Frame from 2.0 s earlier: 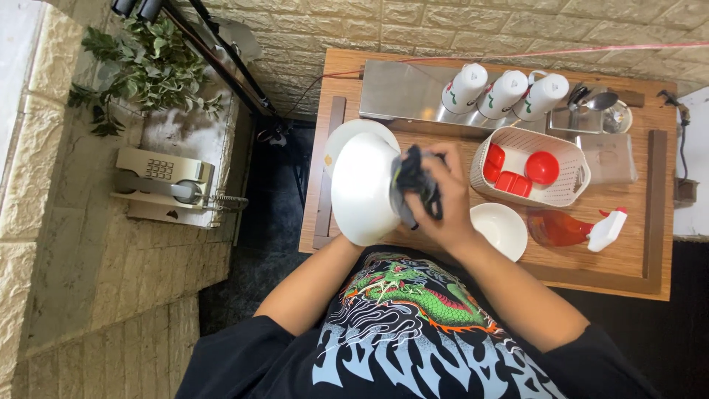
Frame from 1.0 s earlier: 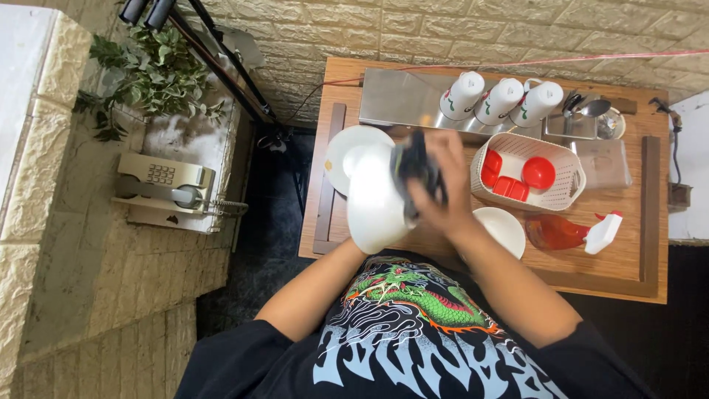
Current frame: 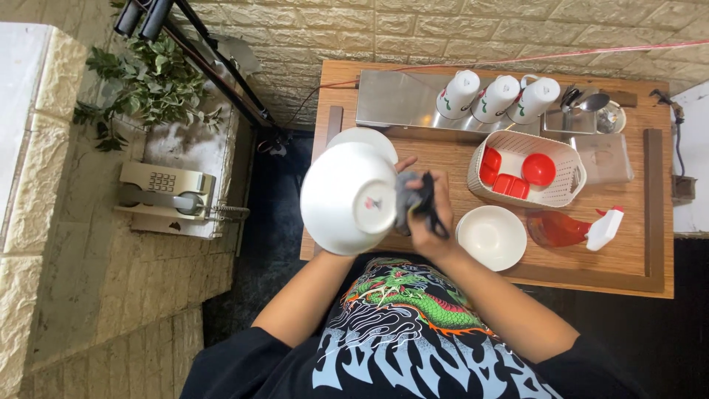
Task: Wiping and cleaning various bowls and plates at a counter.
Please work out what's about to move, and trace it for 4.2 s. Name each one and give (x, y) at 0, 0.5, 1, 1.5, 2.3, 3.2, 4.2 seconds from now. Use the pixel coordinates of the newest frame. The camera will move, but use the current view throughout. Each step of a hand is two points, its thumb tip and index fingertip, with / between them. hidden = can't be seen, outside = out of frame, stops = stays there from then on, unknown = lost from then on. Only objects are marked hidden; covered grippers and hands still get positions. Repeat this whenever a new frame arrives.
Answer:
white bowl with green rim: (350, 198) (367, 228) (348, 207) (360, 178) (404, 212) (477, 233) (497, 239)
gray and yellow cloth: (417, 203) (353, 203) (406, 182) (378, 229) (464, 230) (502, 254) (488, 245)
left hand: (381, 176)/(411, 164) (382, 199)/(400, 180) (381, 176)/(375, 153) (398, 185)/(399, 172) (379, 202)/(373, 194) (449, 228)/(448, 210) (399, 216)/(384, 206)
right hand: (410, 211)/(409, 188) (363, 215)/(349, 184) (400, 181)/(396, 161) (380, 230)/(379, 212) (470, 218)/(468, 205) (512, 246)/(520, 231) (488, 236)/(485, 222)

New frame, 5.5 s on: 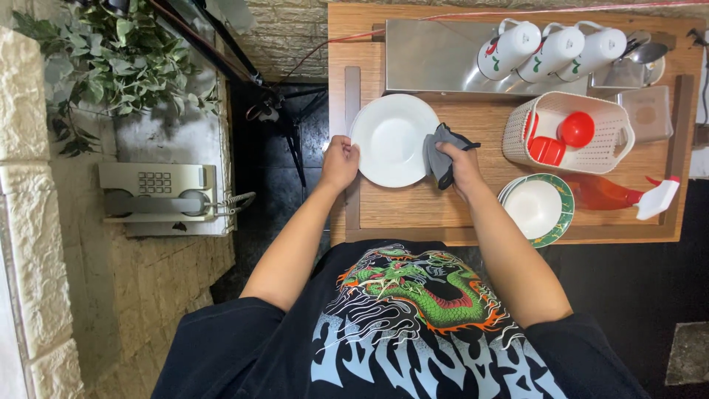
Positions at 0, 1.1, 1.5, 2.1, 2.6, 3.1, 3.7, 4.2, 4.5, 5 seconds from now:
gray and yellow cloth: (444, 154) (471, 192) (484, 202) (510, 221) stops
white deep plate with gold rim: (395, 140) (411, 195) (465, 190) (562, 195) (522, 213) (488, 200) (473, 186) (475, 182) (462, 175) (473, 182)
red spray bottle with white nozzle: (620, 195) (620, 195) (620, 195) (622, 193) (589, 241) (544, 250) (528, 248) (540, 244) (646, 215) (644, 191)
left hand: (357, 144)/(350, 142) (365, 180)/(375, 185) (387, 179)/(397, 173) (463, 187)/(465, 178) (435, 211)/(437, 194) (404, 200)/(415, 183) (391, 182)/(407, 168) (390, 177)/(402, 163) (377, 177)/(390, 162) (389, 176)/(398, 165)
right hand: (440, 143)/(438, 136) (456, 183)/(448, 180) (529, 193)/(538, 178) (601, 193)/(653, 166) (558, 231)/(545, 206) (505, 240)/(497, 229) (485, 234)/(479, 220) (491, 225)/(482, 211) (616, 178)/(631, 154) (616, 169)/(679, 173)

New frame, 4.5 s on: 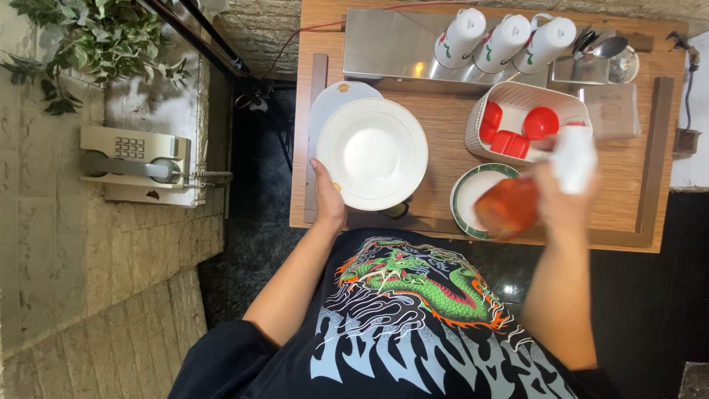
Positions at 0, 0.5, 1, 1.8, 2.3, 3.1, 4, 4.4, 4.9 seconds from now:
gray and yellow cloth: (397, 209) (397, 209) (397, 209) (423, 167) (381, 137) (413, 128) (472, 125) (442, 174) (434, 180)
white deep plate with gold rim: (372, 153) (378, 163) (357, 154) (345, 155) (376, 155) (414, 148) (430, 155) (399, 134) (398, 140)
red spray bottle with white nozzle: (534, 191) (572, 184) (578, 190) stops
left hand: (313, 162)/(336, 151) (325, 161)/(344, 155) (304, 159)/(324, 154) (291, 161)/(315, 158) (321, 154)/(349, 152) (349, 150)/(367, 133) (370, 152)/(380, 136) (339, 139)/(356, 116) (344, 144)/(362, 128)
right hand: (534, 165)/(549, 142) (565, 168)/(625, 172) (551, 202)/(609, 202) (418, 169)/(434, 157) (381, 161)/(381, 136) (394, 160)/(384, 127) (421, 141)/(435, 111) (417, 192)/(411, 165) (420, 181)/(412, 158)

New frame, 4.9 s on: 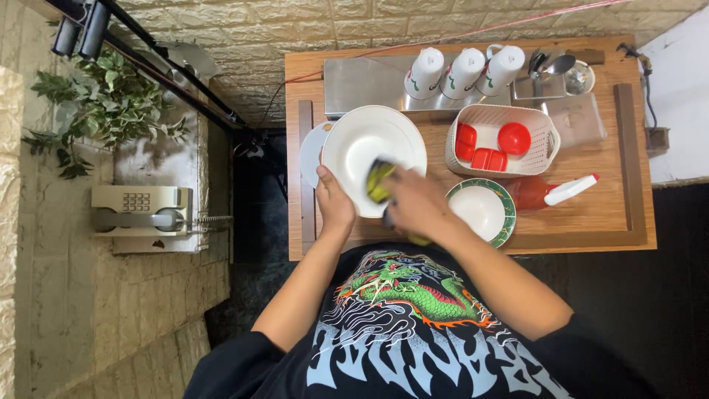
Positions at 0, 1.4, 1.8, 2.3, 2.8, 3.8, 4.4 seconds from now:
gray and yellow cloth: (384, 186) (379, 208) (446, 180) (398, 169) (378, 204) (347, 214) (372, 166)
white deep plate with gold rim: (373, 161) (365, 166) (365, 173) (378, 206) (314, 187) (336, 155) (370, 215)
left hand: (323, 169)/(341, 154) (308, 174)/(324, 155) (307, 170)/(320, 160) (365, 163)/(371, 158) (340, 166)/(339, 139) (351, 139)/(377, 131) (390, 168)/(400, 153)
right hand: (398, 196)/(389, 176) (400, 208)/(386, 192) (459, 174)/(448, 146) (399, 168)/(394, 143) (375, 197)/(372, 175) (367, 229)/(354, 208) (405, 162)/(371, 141)

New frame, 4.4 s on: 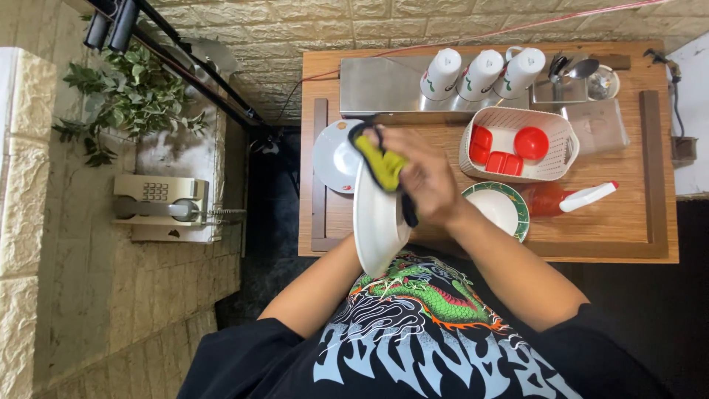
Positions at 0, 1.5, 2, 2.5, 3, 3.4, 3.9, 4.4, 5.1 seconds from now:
gray and yellow cloth: (381, 162) (371, 176) (375, 154) (350, 184) (395, 198) (359, 174) (404, 192) (448, 243) (472, 219)
white deep plate with gold rim: (379, 213) (357, 185) (382, 205) (379, 170) (353, 171) (367, 174) (361, 181) (412, 190) (401, 182)
left hand: (401, 167)/(412, 153) (382, 169)/(391, 149) (407, 177)/(414, 159) (379, 161)/(399, 148) (383, 161)/(383, 148) (385, 171)/(396, 155) (384, 171)/(386, 161) (371, 157)/(380, 165) (336, 169)/(375, 158)
right hand: (414, 159)/(382, 137) (376, 196)/(376, 178) (386, 154)/(383, 134) (364, 207)/(365, 193) (403, 172)/(386, 168) (371, 191)/(368, 172) (401, 164)/(388, 162) (435, 165)/(418, 168) (453, 165)/(442, 158)

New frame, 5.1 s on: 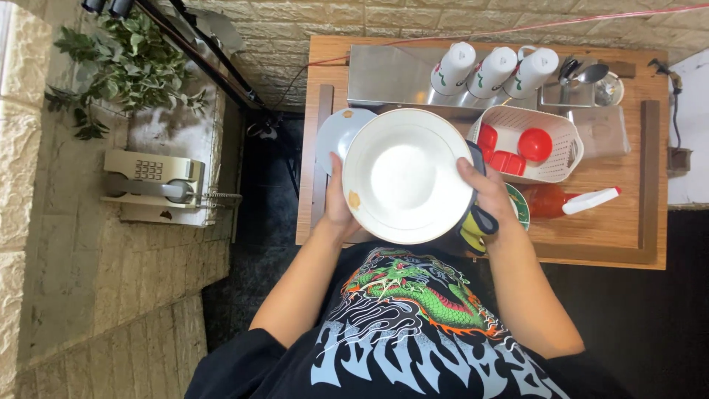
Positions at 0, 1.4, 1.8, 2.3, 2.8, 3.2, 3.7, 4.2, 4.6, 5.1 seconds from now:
gray and yellow cloth: (477, 216) (401, 139) (401, 122) (401, 129) (373, 190) (390, 165) (359, 191) (381, 154) (381, 168) (383, 152)
white deep plate with gold rim: (408, 175) (399, 178) (410, 176) (413, 186) (414, 180) (386, 165) (393, 167) (412, 184) (404, 164) (414, 170)
left hand: (342, 159)/(382, 149) (363, 175)/(392, 155) (366, 170)/(388, 146) (378, 176)/(400, 151) (367, 162)/(412, 166) (377, 167)/(422, 171) (350, 194)/(393, 197) (350, 201)/(392, 203) (352, 197)/(393, 197) (352, 194)/(393, 194)
right hand: (463, 160)/(450, 152) (393, 180)/(391, 156) (393, 171)/(388, 151) (401, 155)/(408, 128) (390, 225)/(373, 205) (403, 192)/(396, 165) (376, 210)/(361, 190) (393, 192)/(377, 174) (392, 202)/(378, 179) (393, 193)/(379, 172)

